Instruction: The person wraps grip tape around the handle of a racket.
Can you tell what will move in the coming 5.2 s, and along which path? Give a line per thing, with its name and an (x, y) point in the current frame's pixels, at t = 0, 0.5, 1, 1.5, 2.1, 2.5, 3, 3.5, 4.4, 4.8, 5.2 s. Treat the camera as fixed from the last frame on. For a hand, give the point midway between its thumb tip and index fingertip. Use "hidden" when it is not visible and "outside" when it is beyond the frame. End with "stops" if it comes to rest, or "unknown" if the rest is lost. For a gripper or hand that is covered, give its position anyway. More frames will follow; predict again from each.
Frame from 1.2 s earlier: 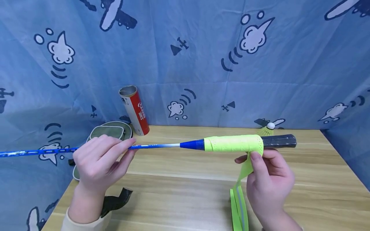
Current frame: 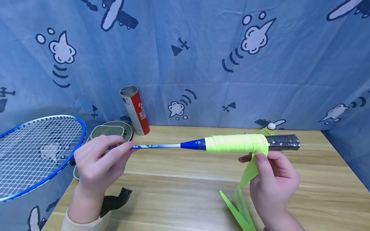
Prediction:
blue and white badminton racket: (143, 147) (142, 145) (142, 148) (139, 143) (141, 146) (137, 144) (138, 148) (136, 144) (133, 144) (134, 147) (133, 143)
neon yellow grip tape: (246, 148) (245, 148) (246, 148) (243, 148) (244, 147) (242, 148) (243, 147) (239, 143) (237, 147) (238, 147) (236, 144)
left hand: (141, 145) (138, 142) (142, 146) (137, 138) (143, 143) (138, 141) (140, 148) (139, 141) (136, 139) (136, 144) (135, 137)

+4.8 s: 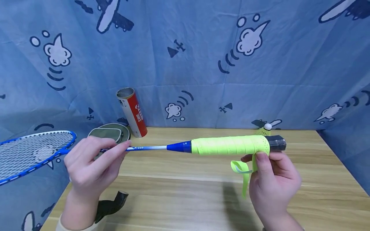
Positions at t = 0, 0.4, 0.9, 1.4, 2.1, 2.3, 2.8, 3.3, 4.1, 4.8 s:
blue and white badminton racket: (131, 149) (130, 145) (132, 149) (128, 146) (130, 151) (129, 149) (127, 148) (126, 144) (129, 148) (128, 149)
neon yellow grip tape: (235, 147) (233, 144) (235, 144) (230, 143) (232, 145) (230, 143) (228, 142) (227, 140) (228, 142) (227, 145)

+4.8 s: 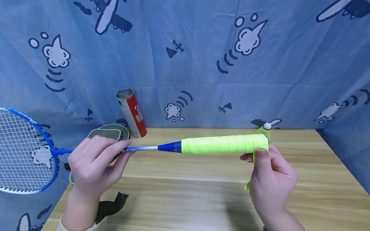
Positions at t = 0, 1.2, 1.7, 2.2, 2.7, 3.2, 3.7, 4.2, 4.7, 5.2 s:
blue and white badminton racket: (126, 150) (128, 150) (126, 146) (126, 148) (126, 151) (125, 147) (124, 151) (127, 148) (127, 152) (136, 154)
neon yellow grip tape: (225, 145) (224, 141) (221, 140) (218, 141) (218, 145) (216, 141) (216, 143) (216, 141) (219, 145) (224, 148)
left hand: (137, 145) (138, 147) (136, 142) (135, 144) (136, 146) (136, 142) (138, 149) (136, 146) (138, 153) (147, 154)
right hand: (258, 151) (258, 152) (257, 151) (257, 151) (257, 154) (254, 152) (254, 152) (255, 150) (261, 146) (261, 140)

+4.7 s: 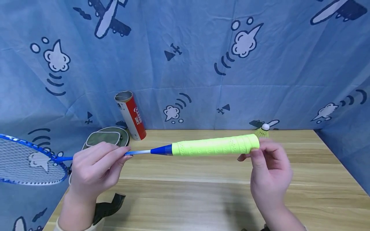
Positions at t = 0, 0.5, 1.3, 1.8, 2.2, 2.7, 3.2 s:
blue and white badminton racket: (126, 153) (135, 155) (144, 159) (158, 165) (164, 175) (173, 187) (181, 191)
neon yellow grip tape: (216, 146) (221, 149) (229, 161) (233, 173) (245, 177) (250, 188) (255, 194)
left hand: (137, 154) (146, 155) (155, 158) (166, 165) (167, 174) (174, 187) (181, 191)
right hand: (257, 146) (258, 140) (269, 145) (254, 172) (267, 176) (272, 189) (275, 195)

